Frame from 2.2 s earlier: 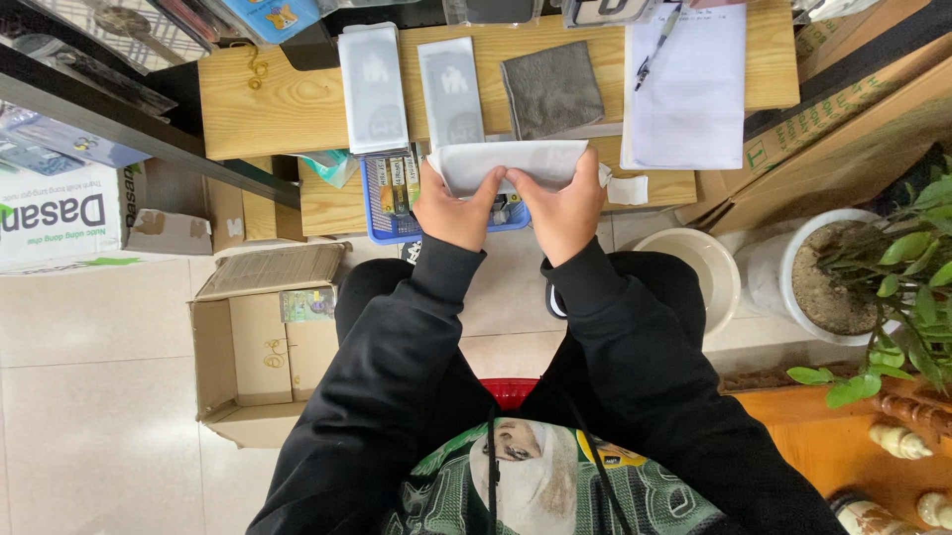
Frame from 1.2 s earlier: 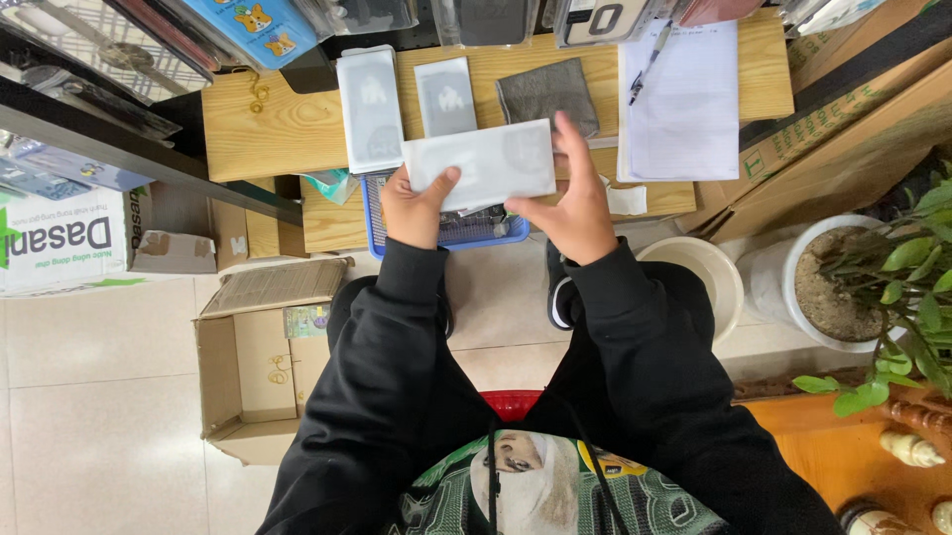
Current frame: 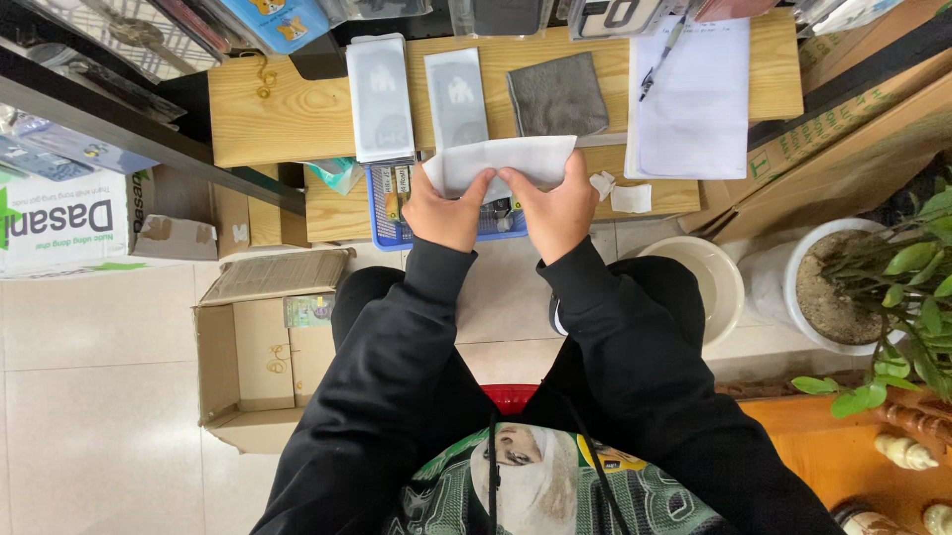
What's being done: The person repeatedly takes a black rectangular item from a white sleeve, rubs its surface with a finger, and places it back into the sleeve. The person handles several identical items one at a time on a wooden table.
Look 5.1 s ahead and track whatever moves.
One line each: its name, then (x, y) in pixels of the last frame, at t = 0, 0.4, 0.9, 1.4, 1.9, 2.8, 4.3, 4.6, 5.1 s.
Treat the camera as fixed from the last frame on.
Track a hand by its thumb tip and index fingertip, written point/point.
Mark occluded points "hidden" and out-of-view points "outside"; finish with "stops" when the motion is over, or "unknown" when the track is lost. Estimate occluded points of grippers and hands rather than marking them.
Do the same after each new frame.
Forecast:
white sleeve: (500, 162) (496, 152) (470, 142) (379, 95) stops
white sleeve: (457, 103) (457, 103) (457, 103) (457, 103) (457, 103) (454, 103) (453, 199) (473, 187) (477, 188)
left hand: (492, 179)/(448, 173) (463, 161)/(450, 154) (447, 158)/(464, 155) (377, 120)/(370, 104) (362, 123)/(350, 108) (468, 147)/(464, 171) (429, 180)/(494, 157) (459, 186)/(515, 187) (476, 187)/(486, 189)
right hand: (503, 177)/(549, 169) (535, 163)/(541, 163) (509, 182)/(500, 166) (517, 205)/(513, 206) (519, 191)/(516, 194) (539, 142)/(542, 138) (477, 243)/(487, 264) (482, 250)/(489, 259) (480, 249)/(486, 251)

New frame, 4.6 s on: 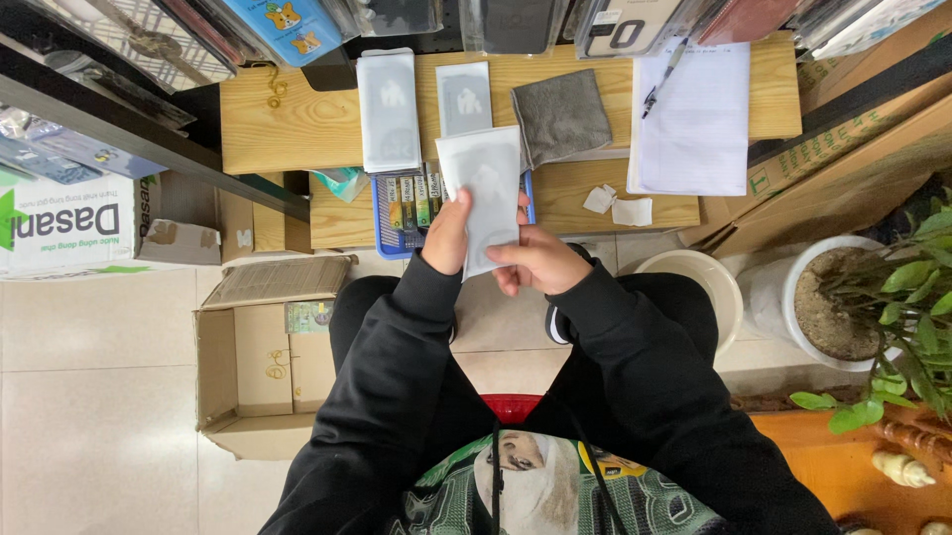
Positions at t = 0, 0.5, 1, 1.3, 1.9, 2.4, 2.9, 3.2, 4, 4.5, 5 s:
white sleeve: (485, 201) (488, 202) (492, 213) (534, 245) (555, 256) (573, 264) (570, 266) (571, 276) (546, 276) (540, 304) (503, 282)
black screen protector with gorilla print: hidden hidden (492, 145) (557, 193) (571, 192) (587, 188) (579, 192) (582, 200) (584, 219) (549, 250) (506, 226)
left hand: (465, 197)/(520, 199) (481, 198)/(491, 201) (492, 216)/(499, 225) (531, 254)/(528, 266) (549, 260)/(544, 272) (549, 326)/(560, 298) (550, 317)/(560, 278) (547, 329)/(559, 290) (537, 313)/(564, 270) (526, 223)/(589, 248) (474, 196)/(541, 207)
right hand: (486, 260)/(493, 270) (484, 259)/(490, 262) (534, 226)/(527, 222) (577, 179)/(567, 180) (581, 172)/(567, 171) (609, 157)/(570, 151) (594, 167)/(559, 162) (595, 168)/(563, 163) (629, 139)/(592, 154) (572, 182)/(541, 180) (566, 194)/(557, 137)

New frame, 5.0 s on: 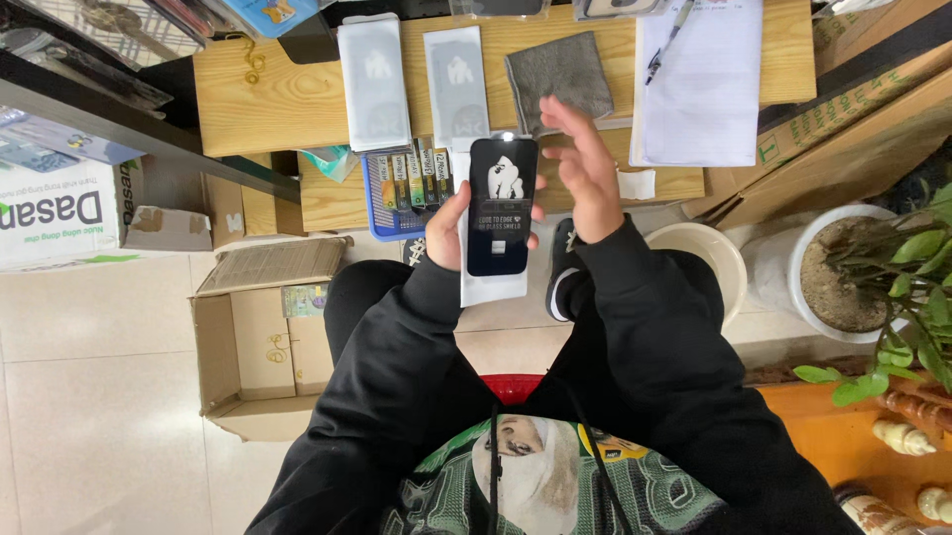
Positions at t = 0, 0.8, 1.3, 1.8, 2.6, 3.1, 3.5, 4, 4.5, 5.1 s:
white sleeve: (488, 279) (448, 267) (450, 270) (475, 283) (476, 283) (476, 288) (477, 287) (480, 281) (470, 265) (430, 236)
black screen protector with gorilla print: (500, 207) (462, 183) (462, 185) (491, 205) (490, 203) (501, 215) (497, 211) (486, 199) (463, 182) (398, 158)
left hand: (464, 176)/(536, 186) (416, 168)/(487, 149) (416, 168)/(488, 150) (459, 187)/(517, 177) (438, 180)/(471, 167) (486, 190)/(521, 174) (474, 188)/(522, 178) (445, 177)/(513, 169) (417, 156)/(481, 139) (349, 150)/(394, 108)
right hand: (562, 172)/(552, 109) (472, 283)/(443, 226) (477, 289)/(441, 238) (532, 214)/(532, 133) (483, 263)/(453, 211) (514, 228)/(507, 154) (516, 207)/(513, 138) (525, 209)/(524, 135) (524, 210)/(494, 152) (495, 244)/(455, 210)

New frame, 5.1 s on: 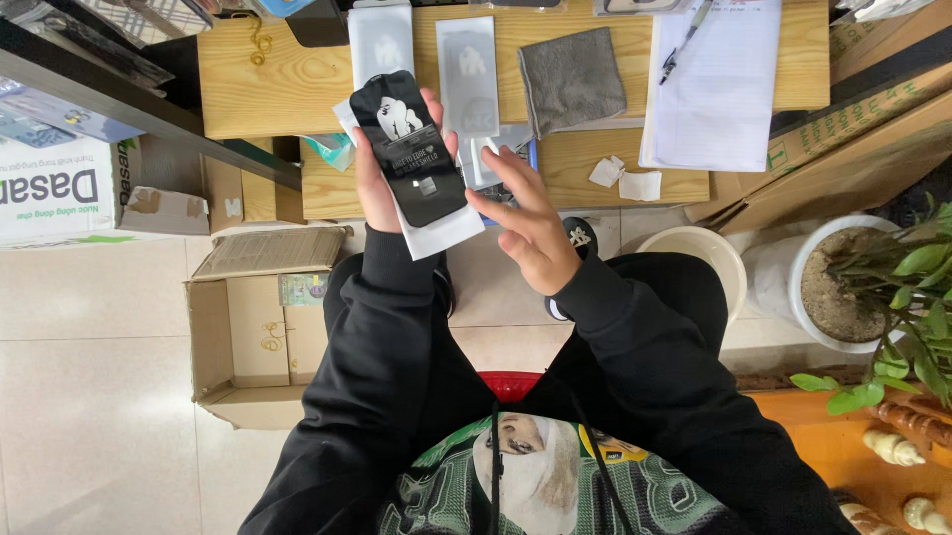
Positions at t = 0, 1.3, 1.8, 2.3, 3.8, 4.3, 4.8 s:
white sleeve: (437, 229) (440, 234) (455, 236) (450, 247) (461, 278) (474, 296) (492, 187)
black screen protector with gorilla print: (409, 149) (417, 155) (433, 160) (440, 164) (484, 194) (514, 229) (514, 219)
left hand: (359, 138)/(407, 96) (364, 141)/(420, 108) (388, 142)/(430, 116) (393, 141)/(451, 119) (435, 161)/(502, 141) (500, 193)/(537, 207) (503, 195)/(528, 160)
right hand: (506, 241)/(466, 204) (490, 283)/(460, 223) (468, 283)/(441, 234) (462, 305)/(432, 253) (480, 292)/(443, 242) (546, 232)/(514, 166) (527, 232)/(521, 158)

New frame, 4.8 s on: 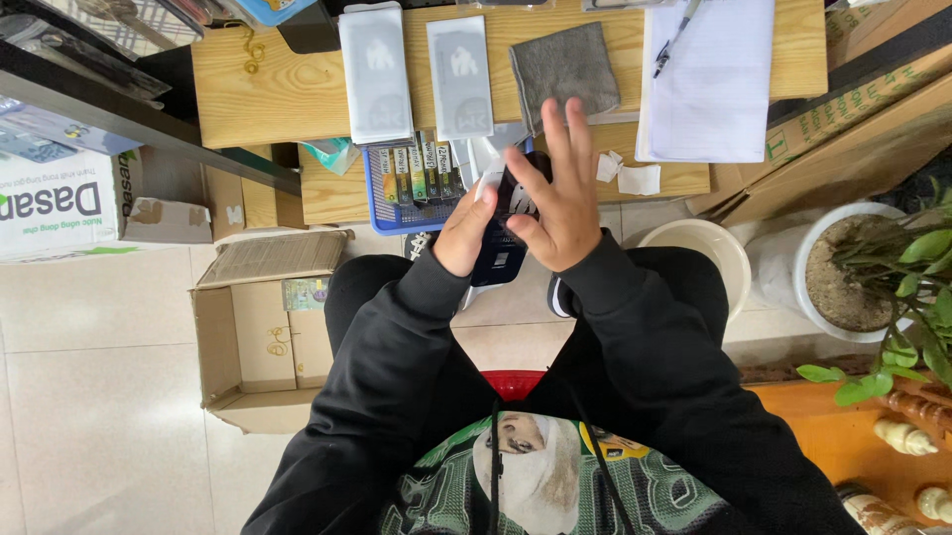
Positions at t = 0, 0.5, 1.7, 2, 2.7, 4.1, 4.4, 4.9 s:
white sleeve: (483, 186) (487, 184) (472, 191) (477, 193) (481, 183) (476, 180) (495, 188) (421, 181)
black screen protector with gorilla print: (507, 217) (508, 196) (556, 175) (553, 177) (551, 182) (535, 180) (510, 173) (457, 173)
left hand: (495, 194)/(519, 158) (488, 192)/(491, 137) (492, 173)/(489, 140) (492, 178)/(492, 152) (508, 183)/(498, 150) (505, 185)/(481, 138) (523, 190)/(511, 140) (408, 151)/(485, 136)
right hand: (518, 230)/(509, 157) (526, 188)/(524, 126) (615, 139)/(517, 157) (610, 130)/(517, 141) (609, 135)/(528, 155) (561, 141)/(536, 121) (520, 175)/(533, 131) (465, 310)/(436, 256)

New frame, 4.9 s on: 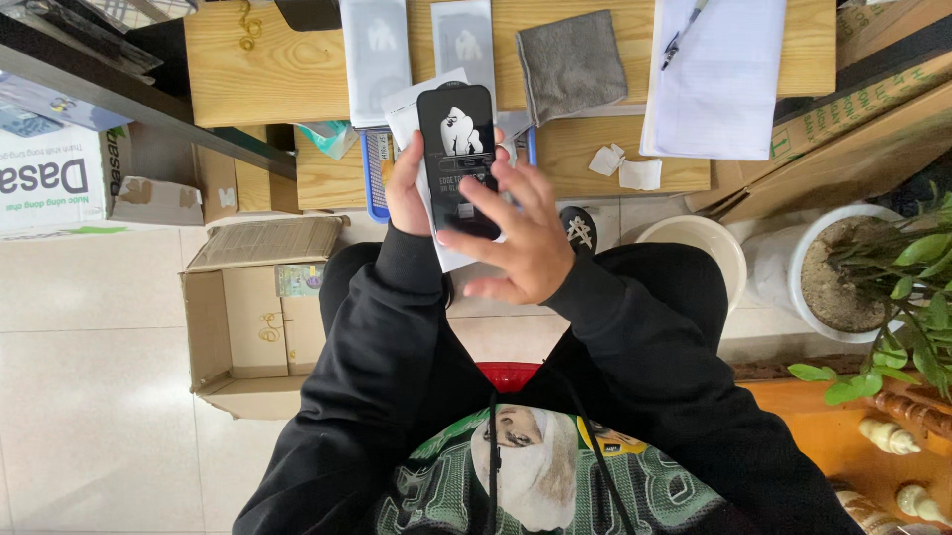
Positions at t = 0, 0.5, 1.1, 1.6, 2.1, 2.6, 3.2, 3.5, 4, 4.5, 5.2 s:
white sleeve: (424, 171) (456, 261) (470, 280) (476, 273) (484, 271) (483, 268) (453, 236) (439, 223) (452, 212) (452, 218) (450, 199)
black screen protector with gorilla print: (461, 163) (473, 175) (508, 216) (505, 202) (497, 192) (491, 187) (427, 153) (407, 146) (424, 147) (425, 151) (467, 174)
left hand: (412, 139)/(491, 126) (429, 150)/(498, 137) (488, 176)/(534, 213) (487, 165)/(520, 146) (463, 159)/(530, 170) (453, 154)/(514, 156) (376, 134)/(454, 115) (354, 135)/(404, 97) (369, 139)/(373, 100) (357, 136)/(416, 100) (438, 145)/(448, 104)
right hand: (467, 304)/(439, 248) (469, 285)/(433, 239) (531, 237)/(500, 168) (506, 232)/(490, 151) (537, 204)/(546, 116) (539, 214)/(531, 128) (498, 267)/(472, 191) (501, 272)/(468, 208) (492, 282)/(459, 218) (515, 254)/(480, 202) (501, 289)/(459, 236)

